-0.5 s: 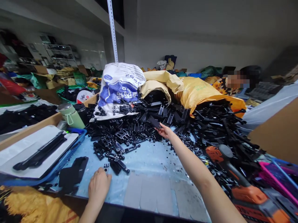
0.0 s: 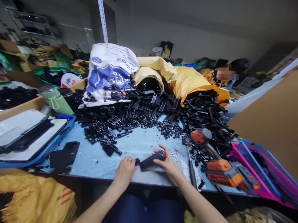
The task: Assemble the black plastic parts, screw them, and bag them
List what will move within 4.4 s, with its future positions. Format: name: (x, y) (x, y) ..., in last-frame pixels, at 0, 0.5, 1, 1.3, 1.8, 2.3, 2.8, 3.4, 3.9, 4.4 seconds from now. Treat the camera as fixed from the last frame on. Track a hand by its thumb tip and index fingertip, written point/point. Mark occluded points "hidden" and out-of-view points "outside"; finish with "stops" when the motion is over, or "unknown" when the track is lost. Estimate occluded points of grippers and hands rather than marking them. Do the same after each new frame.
black plastic channel piece: (151, 160) (152, 167) (152, 164) (148, 161) (148, 164) (144, 165) (139, 165) (136, 165) (137, 167) (144, 162)
short black plastic link: (135, 162) (141, 162) (144, 160) (143, 159) (141, 166) (139, 174) stops
long black plastic arm: hidden hidden hidden hidden hidden (150, 156) (157, 177) (158, 172) (158, 172) (163, 170)
left hand: (133, 166)/(135, 161) (141, 161)/(143, 152) (143, 160)/(143, 151) (140, 160)/(140, 152) (140, 163)/(148, 159) (142, 146)/(142, 145) (155, 169)/(154, 161) (151, 175)/(151, 162) (153, 177)/(150, 166) (151, 129)/(151, 127)
right hand: (155, 161)/(157, 148) (149, 156)/(145, 148) (149, 162)/(147, 150) (146, 161)/(143, 151) (184, 118)/(186, 117) (163, 170)/(159, 156) (163, 180)/(166, 176) (161, 176)/(164, 171) (162, 175)/(164, 169) (164, 170)/(166, 166)

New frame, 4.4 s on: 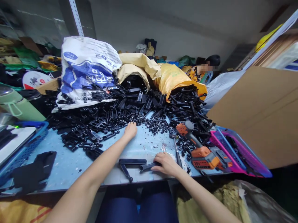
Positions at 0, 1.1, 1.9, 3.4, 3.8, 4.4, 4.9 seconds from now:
black plastic channel piece: (133, 162) (132, 162) (132, 161) (130, 144) (127, 140) stops
black plastic channel piece: hidden hidden hidden hidden hidden (139, 129) (141, 160)
left hand: (139, 127)/(138, 126) (120, 162)/(123, 158) (116, 166)/(124, 159) (137, 148)/(132, 143) (118, 120)/(114, 117) (121, 116)/(120, 114) (122, 159)/(125, 158)
right hand: (153, 165)/(155, 162) (147, 155)/(146, 153) (146, 160)/(144, 160) (137, 121)/(135, 120) (140, 111)/(139, 112) (137, 124)/(143, 123) (141, 164)/(138, 156)

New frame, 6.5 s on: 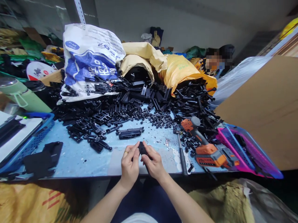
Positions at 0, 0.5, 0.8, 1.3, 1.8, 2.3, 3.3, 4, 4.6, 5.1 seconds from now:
black plastic channel piece: (145, 155) (140, 158) (139, 154) (135, 156) (132, 156) (130, 158) (137, 155) (136, 156) (138, 156) (140, 159)
short black plastic link: (136, 152) (134, 160) (133, 165) (133, 165) (133, 165) (133, 165) (133, 165) (133, 165) (133, 165) hidden
long black plastic arm: hidden hidden hidden (157, 110) (154, 167) (150, 164) (156, 161) (156, 161) (156, 161) (152, 162)
left hand: (138, 150)/(140, 142) (135, 155)/(139, 145) (133, 154)/(141, 150) (131, 146)/(129, 137) (147, 157)/(146, 145) (146, 167)/(144, 155) (133, 130)/(134, 130) (126, 155)/(129, 151) (135, 160)/(137, 151) (147, 165)/(146, 154)
right hand: (143, 155)/(143, 141) (152, 125)/(152, 120) (164, 108)/(167, 105) (162, 120)/(162, 119) (155, 169)/(154, 164) (150, 166)/(153, 162) (158, 127)/(158, 126) (155, 140)/(154, 139) (150, 155)/(147, 155) (153, 164)/(150, 153)

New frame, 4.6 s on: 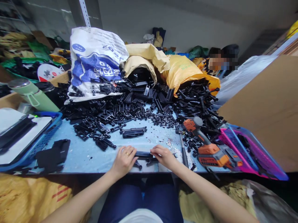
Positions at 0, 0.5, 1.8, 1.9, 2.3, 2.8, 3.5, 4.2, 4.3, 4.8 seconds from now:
black plastic channel piece: (141, 154) (143, 157) (135, 138) (133, 134) (131, 134) stops
black plastic channel piece: hidden hidden hidden hidden (152, 101) (147, 142) (153, 137) (146, 152) (147, 151) (146, 158)
short black plastic link: hidden hidden hidden hidden hidden hidden (131, 145) (137, 149) (138, 147) hidden
left hand: (139, 159)/(140, 150) (150, 163)/(149, 153) (134, 143)/(137, 137) (134, 136)/(135, 130) (124, 110)/(118, 108) (118, 104)/(115, 104) (133, 146)/(135, 139) (138, 148)/(140, 139) (139, 149)/(141, 140) (140, 155)/(148, 154)
right hand: (153, 154)/(150, 154) (156, 163)/(152, 152) (149, 110)/(148, 109) (151, 108)/(148, 107) (152, 105)/(152, 99) (143, 135)/(140, 127) (149, 141)/(153, 133) (146, 155)/(144, 142) (145, 156)/(143, 143) (207, 120)/(206, 117)

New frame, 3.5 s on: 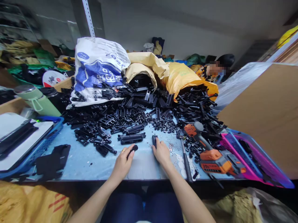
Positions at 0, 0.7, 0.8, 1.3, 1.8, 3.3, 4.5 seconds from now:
black plastic channel piece: (155, 142) (148, 158) (148, 156) (147, 164) (139, 159) (134, 164) (142, 159)
short black plastic link: (132, 151) (139, 154) (140, 152) hidden hidden hidden (133, 170)
long black plastic arm: hidden hidden hidden hidden hidden (156, 166) (163, 166)
left hand: (134, 151)/(136, 144) (140, 153)/(141, 144) (141, 154)/(142, 145) (141, 161)/(150, 159) (134, 159)/(140, 155) (149, 173)/(146, 160) (131, 146)/(133, 146)
right hand: (150, 146)/(154, 138) (148, 161)/(145, 148) (147, 161)/(144, 148) (208, 125)/(206, 122) (206, 124)/(209, 124) (155, 171)/(157, 167) (169, 137)/(167, 135)

